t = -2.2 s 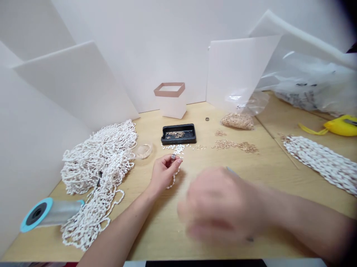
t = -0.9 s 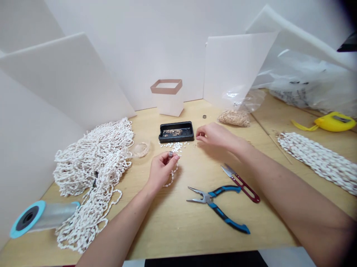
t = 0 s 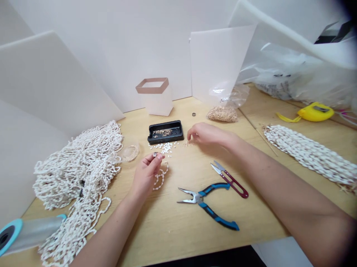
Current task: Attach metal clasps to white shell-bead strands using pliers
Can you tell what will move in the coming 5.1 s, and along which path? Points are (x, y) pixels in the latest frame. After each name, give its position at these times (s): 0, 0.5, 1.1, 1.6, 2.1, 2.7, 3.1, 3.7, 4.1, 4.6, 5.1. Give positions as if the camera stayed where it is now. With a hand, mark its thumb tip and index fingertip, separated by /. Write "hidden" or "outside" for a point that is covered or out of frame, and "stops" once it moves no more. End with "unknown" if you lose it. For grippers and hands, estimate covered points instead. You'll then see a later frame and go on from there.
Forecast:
white shell-bead strand: (162, 177) (162, 177) (160, 177) (163, 177) (162, 177) (162, 177) (162, 176) (160, 177) (154, 180) (151, 181) (150, 181)
tiny gold jump ring: hidden hidden hidden hidden hidden hidden hidden (176, 144) (158, 159) stops
left hand: (164, 155)/(163, 158) (164, 155)/(163, 159) (164, 156)/(163, 159) (164, 157)/(164, 161) (164, 156)/(164, 158) (165, 156)/(165, 158) (165, 157)/(165, 159) (163, 157)/(164, 159) (157, 157)/(160, 160) stops
right hand: (194, 140)/(190, 141) (204, 132)/(197, 134) (200, 135)/(196, 136) (211, 136)/(206, 136) (204, 141)/(201, 142) (205, 144)/(202, 144) (204, 143)/(202, 143) (177, 147)/(179, 146) (159, 159)/(159, 159) (160, 155)/(159, 159) (160, 155)/(158, 160)

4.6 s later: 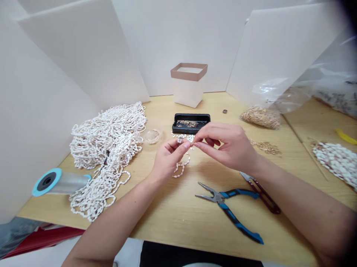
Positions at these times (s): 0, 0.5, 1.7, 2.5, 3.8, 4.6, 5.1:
white shell-bead strand: (182, 166) (182, 166) (182, 166) (183, 166) (180, 158) stops
left hand: (191, 142)/(190, 146) (193, 143)/(191, 147) (195, 145)/(192, 153) (196, 147)/(191, 152) (186, 138)/(181, 145) stops
right hand: (198, 142)/(196, 146) (198, 142)/(194, 147) (199, 149)/(199, 151) (196, 148)/(195, 150) (181, 124)/(180, 126) (181, 123)/(179, 125) (180, 121)/(180, 123)

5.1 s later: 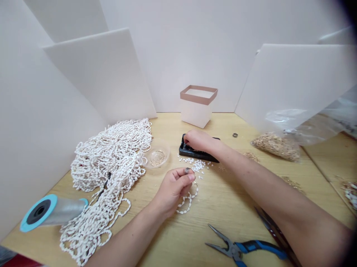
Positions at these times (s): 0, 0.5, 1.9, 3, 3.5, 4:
white shell-bead strand: (190, 200) (189, 201) (190, 219) (188, 219) (188, 221) (187, 228)
small gold clasp: hidden hidden (197, 182) (195, 182) (196, 183) (198, 194)
left hand: (198, 176)/(192, 180) (197, 175)/(192, 179) (200, 187)/(195, 187) (199, 186)/(194, 184) (198, 188)/(195, 189) (201, 195)/(194, 197)
right hand: (189, 143)/(188, 145) (185, 146)/(186, 146) (200, 185)/(199, 182) (198, 187)/(198, 181) (197, 189)/(197, 180) (205, 198)/(199, 200)

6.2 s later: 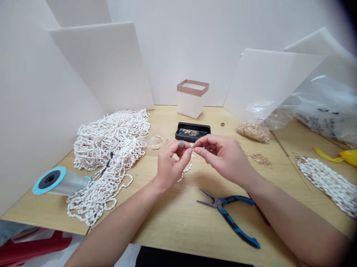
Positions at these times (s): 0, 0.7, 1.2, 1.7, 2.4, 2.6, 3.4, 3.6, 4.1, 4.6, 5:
white shell-bead strand: (186, 169) (187, 170) (185, 172) (180, 180) stops
blue and black needle-nose pliers: (220, 204) (220, 204) (220, 204) (222, 209) (235, 175) (236, 176) (236, 174) (233, 173) (231, 173) (236, 178) (235, 178)
left hand: (192, 149)/(191, 152) (193, 151)/(193, 153) (195, 149)/(192, 152) (192, 152)/(190, 152) (195, 158)/(193, 158) stops
right hand: (194, 149)/(194, 150) (200, 150)/(199, 152) (207, 161)/(204, 155) (231, 223)/(224, 205) (249, 189)/(242, 166) (251, 189)/(243, 167) (249, 184)/(240, 162) (245, 185)/(236, 163) (241, 187)/(236, 163) (247, 189)/(240, 166) (246, 189)/(240, 166)

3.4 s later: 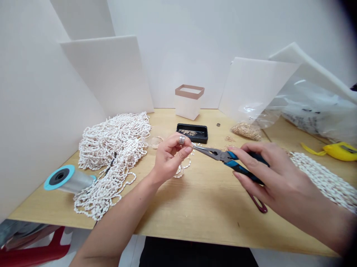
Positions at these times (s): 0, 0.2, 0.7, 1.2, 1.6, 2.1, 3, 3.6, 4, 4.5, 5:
white shell-bead strand: (182, 170) (181, 169) (181, 169) (182, 170) (181, 170) (180, 170) (176, 171) stops
blue and black needle-nose pliers: (225, 157) (224, 157) (222, 158) (226, 161) (225, 160) (217, 156) (221, 157) stops
right hand: (238, 170)/(230, 150) (236, 171)/(227, 151) (233, 173)/(227, 152) (237, 174)/(230, 153) (236, 174)/(230, 153) (226, 167)/(218, 151) (231, 169)/(224, 148) (234, 168)/(228, 148) (236, 167)/(226, 151) (234, 166)/(225, 150) (231, 163)/(222, 147)

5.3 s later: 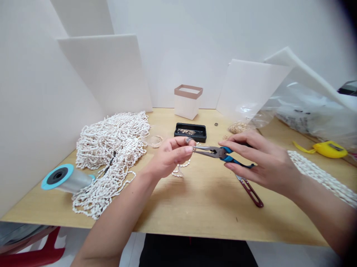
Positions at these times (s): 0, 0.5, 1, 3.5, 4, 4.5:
white shell-bead strand: (179, 168) (180, 168) (181, 169) (172, 174) (169, 171) (169, 164)
blue and black needle-nose pliers: (223, 153) (221, 153) (217, 194) (237, 193) stops
left hand: (195, 149)/(192, 151) (194, 146)/(190, 149) (195, 140)/(187, 145) (158, 144)/(159, 145) (156, 137)/(156, 138) (169, 91)/(170, 92)
right hand: (228, 160)/(219, 146) (226, 165)/(218, 152) (222, 201)/(216, 192) unknown

